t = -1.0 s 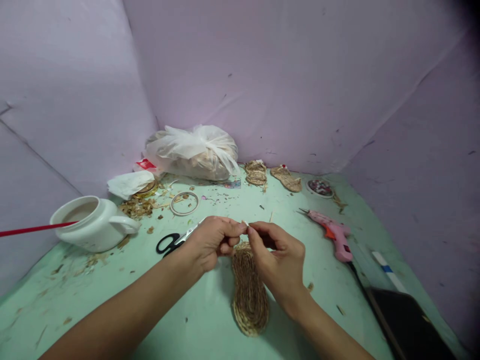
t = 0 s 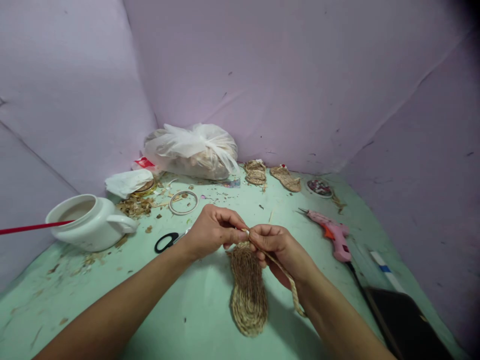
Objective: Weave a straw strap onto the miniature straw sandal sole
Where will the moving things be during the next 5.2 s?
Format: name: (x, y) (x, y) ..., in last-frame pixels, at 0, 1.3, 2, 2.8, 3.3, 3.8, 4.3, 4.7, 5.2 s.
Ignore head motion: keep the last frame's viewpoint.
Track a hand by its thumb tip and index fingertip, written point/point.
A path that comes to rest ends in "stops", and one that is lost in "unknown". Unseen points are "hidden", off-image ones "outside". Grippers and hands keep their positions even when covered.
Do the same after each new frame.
braided straw strap: (282, 268) hidden (241, 256) (226, 284) (219, 293) (222, 296) (219, 290) (217, 290) (219, 297)
left hand: (248, 238)/(244, 236) (246, 229)/(245, 234) (227, 216)/(224, 222) (247, 235)/(242, 237) (238, 236)/(240, 246) (242, 239)/(242, 249) (242, 237)/(242, 241) (242, 233)/(245, 238) (242, 238)/(248, 245)
right hand: (246, 235)/(252, 243) (244, 237)/(240, 236) (254, 307)/(254, 316) (234, 244)/(242, 262) (247, 236)/(238, 241) (251, 239)/(244, 247) (253, 235)/(249, 244) (252, 236)/(243, 245) (249, 242)/(236, 245)

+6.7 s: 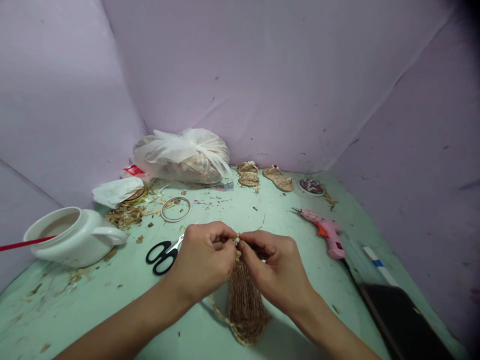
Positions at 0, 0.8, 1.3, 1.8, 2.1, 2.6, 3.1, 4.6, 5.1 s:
braided straw strap: (212, 303) (216, 303) (214, 297) (214, 291) (213, 289) (214, 289) (199, 304) (207, 291) (212, 291)
left hand: (233, 246)/(241, 245) (234, 242)/(240, 246) (240, 242)/(244, 243) (241, 241)/(235, 236) (241, 242)/(238, 242) (241, 244)/(238, 242) (230, 268)/(232, 262) (233, 239)/(225, 235) (236, 236)/(226, 231)
right hand: (243, 245)/(227, 253) (242, 242)/(235, 248) (248, 243)/(245, 251) (242, 239)/(240, 247) (248, 240)/(245, 249) (248, 242)/(248, 250) (250, 258)/(242, 265) (245, 235)/(244, 235) (245, 236)/(242, 242)

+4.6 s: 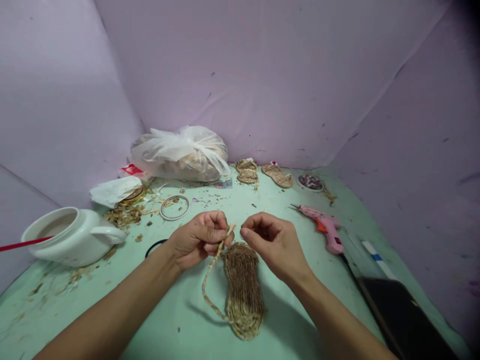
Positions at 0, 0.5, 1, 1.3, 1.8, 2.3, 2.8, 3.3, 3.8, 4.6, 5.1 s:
braided straw strap: (204, 288) (210, 287) (191, 292) (191, 293) (189, 295) (199, 288) (210, 292) (221, 296) (211, 291) (199, 297) (222, 266)
left hand: (229, 236)/(222, 232) (233, 233)/(223, 228) (223, 251)/(237, 233) (219, 251)/(236, 238) (221, 251)/(241, 237) (230, 249)/(236, 205) (232, 254)/(259, 230) (234, 245)/(245, 208) (233, 240)/(239, 203) (230, 232)/(231, 214) (209, 215)/(210, 205)
right hand: (242, 232)/(241, 232) (242, 233)/(239, 239) (238, 250)/(234, 256) (234, 258)/(236, 265) (247, 232)/(248, 227) (235, 243)/(238, 249) (245, 240)/(247, 238) (243, 223)/(231, 226) (243, 236)/(245, 248) (249, 220)/(241, 223) (221, 308)/(212, 315)

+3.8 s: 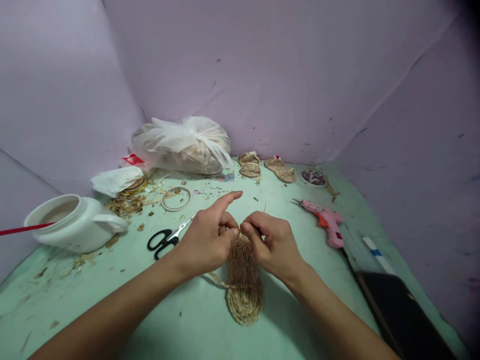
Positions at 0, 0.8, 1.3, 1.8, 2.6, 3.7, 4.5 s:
braided straw strap: (213, 277) (200, 282) (224, 254) (235, 234) (178, 278) (243, 233) (245, 235)
left hand: (235, 230)/(242, 193) (232, 222)/(233, 205) (212, 205)/(213, 194) (207, 204)/(199, 200) (227, 230)/(227, 237) (244, 243)/(237, 253) (242, 243)/(235, 252)
right hand: (245, 226)/(247, 238) (252, 210)/(243, 214) (222, 293)/(213, 300) (272, 272)/(273, 291) (253, 232)/(248, 235) (261, 208)/(256, 213) (258, 216)/(258, 223)

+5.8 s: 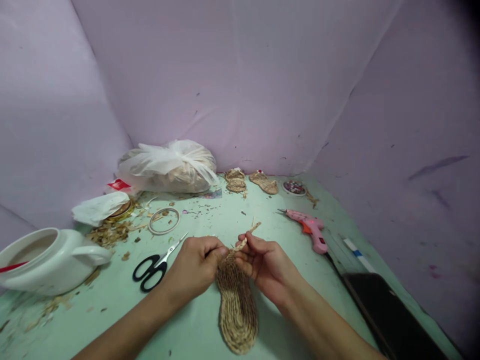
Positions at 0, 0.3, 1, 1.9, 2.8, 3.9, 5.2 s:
braided straw strap: (234, 250) (232, 239) (230, 247) (229, 241) (237, 239) (247, 244) (239, 251)
left hand: (224, 250)/(222, 265) (222, 249)/(219, 259) (223, 250)/(217, 260) (220, 239)/(213, 253) (215, 224)/(215, 256) (221, 248)/(212, 263) (222, 261)/(211, 271)

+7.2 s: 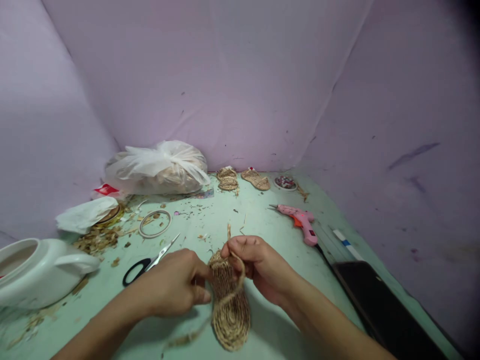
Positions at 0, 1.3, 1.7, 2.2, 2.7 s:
braided straw strap: (233, 293) (228, 249) (234, 243) stops
left hand: (203, 284)/(204, 295) (202, 246)/(199, 253) (194, 241)/(190, 246) (190, 233)/(193, 226) (204, 249)/(207, 258)
right hand: (226, 243)/(225, 256) (239, 252)/(242, 263) (251, 244)/(246, 247) (241, 249)/(238, 254) (243, 251)/(230, 243)

